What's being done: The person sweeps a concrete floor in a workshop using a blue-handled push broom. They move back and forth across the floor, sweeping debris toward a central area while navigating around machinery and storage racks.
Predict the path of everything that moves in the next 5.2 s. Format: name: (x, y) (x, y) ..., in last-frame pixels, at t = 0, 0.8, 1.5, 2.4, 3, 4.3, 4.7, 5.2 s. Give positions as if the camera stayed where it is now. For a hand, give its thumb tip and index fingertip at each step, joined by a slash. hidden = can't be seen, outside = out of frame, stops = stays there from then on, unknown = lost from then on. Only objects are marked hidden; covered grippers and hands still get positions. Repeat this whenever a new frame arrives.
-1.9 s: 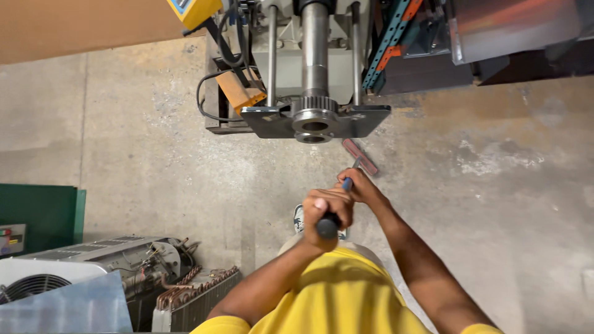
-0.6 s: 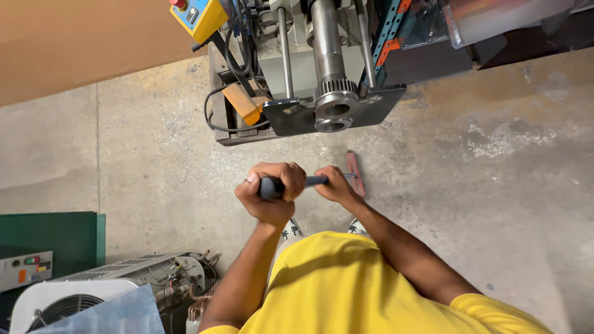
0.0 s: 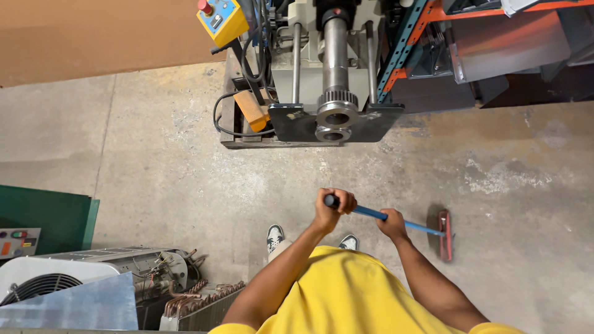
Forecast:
blue-handled push broom: (383, 217) (273, 170) (349, 223) (257, 169) (286, 174) (282, 200) (226, 168) (211, 174)
left hand: (330, 190)/(337, 211) (224, 113)/(227, 150) (304, 180)/(302, 198) (184, 118)/(193, 151) (214, 179)/(231, 196) (210, 186)/(210, 205) (144, 134)/(152, 163) (115, 144)/(124, 172)
right hand: (378, 217)/(380, 221) (286, 173)/(291, 180) (358, 227)/(355, 230) (266, 179)/(276, 188) (297, 182)/(299, 181) (299, 209)/(300, 210) (250, 175)/(253, 181) (239, 183)/(243, 189)

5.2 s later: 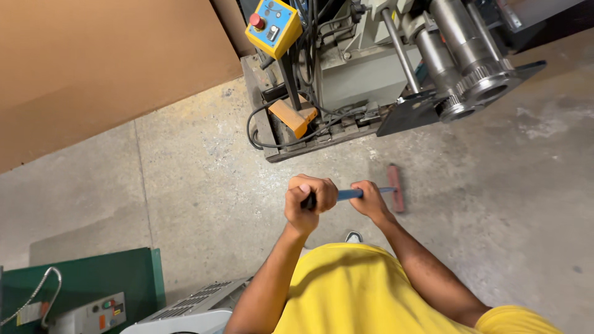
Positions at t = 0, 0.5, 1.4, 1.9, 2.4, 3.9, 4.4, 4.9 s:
blue-handled push broom: (357, 193) (389, 218) (290, 205) (328, 222) (212, 205) (176, 179) (254, 200) (260, 198)
left hand: (309, 189)/(316, 215) (334, 213)/(337, 230) (215, 199)/(222, 223) (268, 217)/(268, 235) (132, 184)/(136, 211) (78, 162)/(91, 187) (171, 199)/(178, 218) (193, 189)/(196, 208)
right hand: (353, 195)/(362, 199) (387, 219)/(391, 223) (306, 205)/(310, 210) (339, 221)/(343, 226) (232, 201)/(237, 211) (207, 179)/(212, 184) (282, 200)/(285, 202) (281, 195)/(282, 200)

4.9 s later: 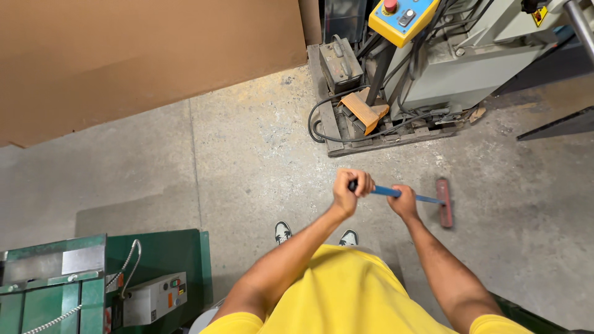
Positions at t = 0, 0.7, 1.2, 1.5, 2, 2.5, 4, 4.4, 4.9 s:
blue-handled push broom: (396, 193) (346, 194) (400, 226) (373, 217) (320, 200) (391, 225) (253, 173) (317, 179) (234, 166)
left hand: (356, 175)/(355, 196) (319, 179)/(318, 207) (351, 215)/(349, 234) (324, 197)/(321, 215) (280, 170)/(278, 198) (356, 200)/(349, 219) (164, 141)/(169, 168) (256, 179)/(256, 198) (151, 151)/(156, 175)
right hand: (391, 192)/(394, 198) (338, 190)/(347, 196) (400, 226)/(402, 230) (374, 215)/(374, 219) (318, 198)/(329, 207) (392, 227)/(394, 234) (271, 184)/(275, 189) (326, 186)/(327, 188) (257, 174)/(259, 177)

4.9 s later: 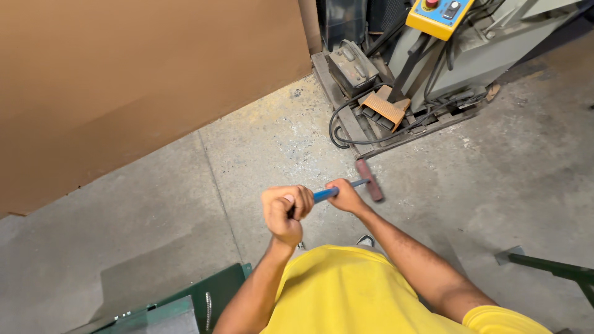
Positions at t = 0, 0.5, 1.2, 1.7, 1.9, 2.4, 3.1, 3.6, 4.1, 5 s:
blue-handled push broom: (332, 192) (331, 209) (367, 209) (276, 161) (281, 183) (348, 220) (274, 188) (355, 221) (291, 187) (281, 173)
left hand: (295, 198)/(298, 223) (284, 228)/(284, 248) (314, 204)/(311, 221) (240, 112)/(236, 138) (225, 160)/(224, 185) (284, 212)/(281, 227) (201, 164)/(199, 184) (300, 205)/(295, 219) (232, 148)/(225, 164) (213, 169)/(213, 187)
right hand: (329, 194)/(333, 197) (332, 210)/(336, 213) (363, 210)/(369, 214) (281, 167)/(291, 176) (287, 184)/(293, 191) (348, 221)/(355, 225) (284, 194)/(288, 199) (356, 222)/(362, 229) (299, 190)/(301, 197) (296, 183)/(299, 186)

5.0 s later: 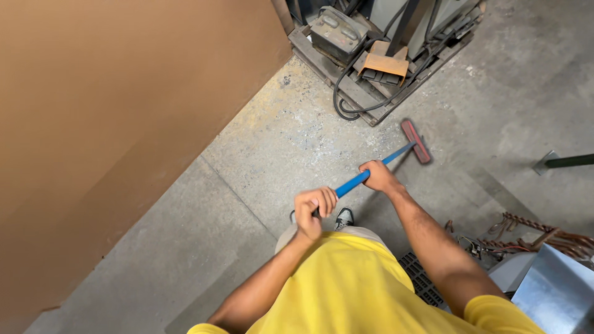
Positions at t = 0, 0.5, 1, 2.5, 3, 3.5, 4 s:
blue-handled push broom: (365, 174) (302, 169) (203, 170) (209, 187) (317, 193) (285, 194) (298, 199)
left hand: (319, 201)/(325, 219) (232, 180)/(241, 199) (94, 173)/(110, 193) (101, 180)/(114, 203) (249, 201)/(250, 219) (200, 194)/(206, 221) (212, 213)/(216, 231)
right hand: (364, 177)/(368, 179) (310, 173)/(311, 176) (229, 171)/(233, 175) (233, 186)/(236, 191) (329, 191)/(331, 194) (297, 198)/(295, 198) (309, 204)/(310, 207)

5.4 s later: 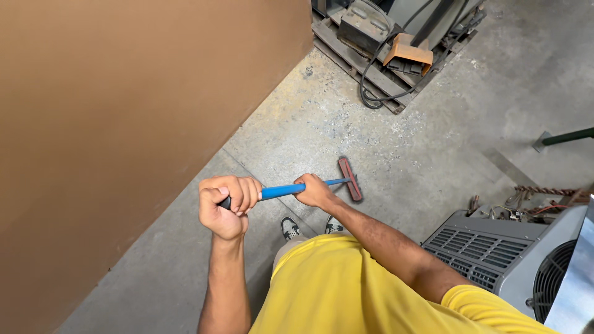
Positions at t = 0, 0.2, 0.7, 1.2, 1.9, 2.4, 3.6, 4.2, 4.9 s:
blue-handled push broom: (299, 188) (331, 190) (390, 195) (341, 165) (388, 166) (340, 181) (322, 181) (234, 247) (294, 153)
left hand: (227, 194)/(229, 213) (276, 191)/(278, 214) (352, 183)/(347, 199) (353, 123)/(344, 152) (359, 188)/(361, 206) (351, 192)/(348, 220) (300, 233)/(306, 249) (168, 320)/(189, 333) (261, 202)/(268, 219)
right hand: (298, 191)/(303, 196) (327, 195)/(330, 200) (380, 196)/(383, 201) (319, 170)/(329, 178) (376, 170)/(381, 171) (321, 178)/(329, 180) (306, 182)/(321, 180) (238, 237)/(245, 236) (299, 158)/(304, 156)

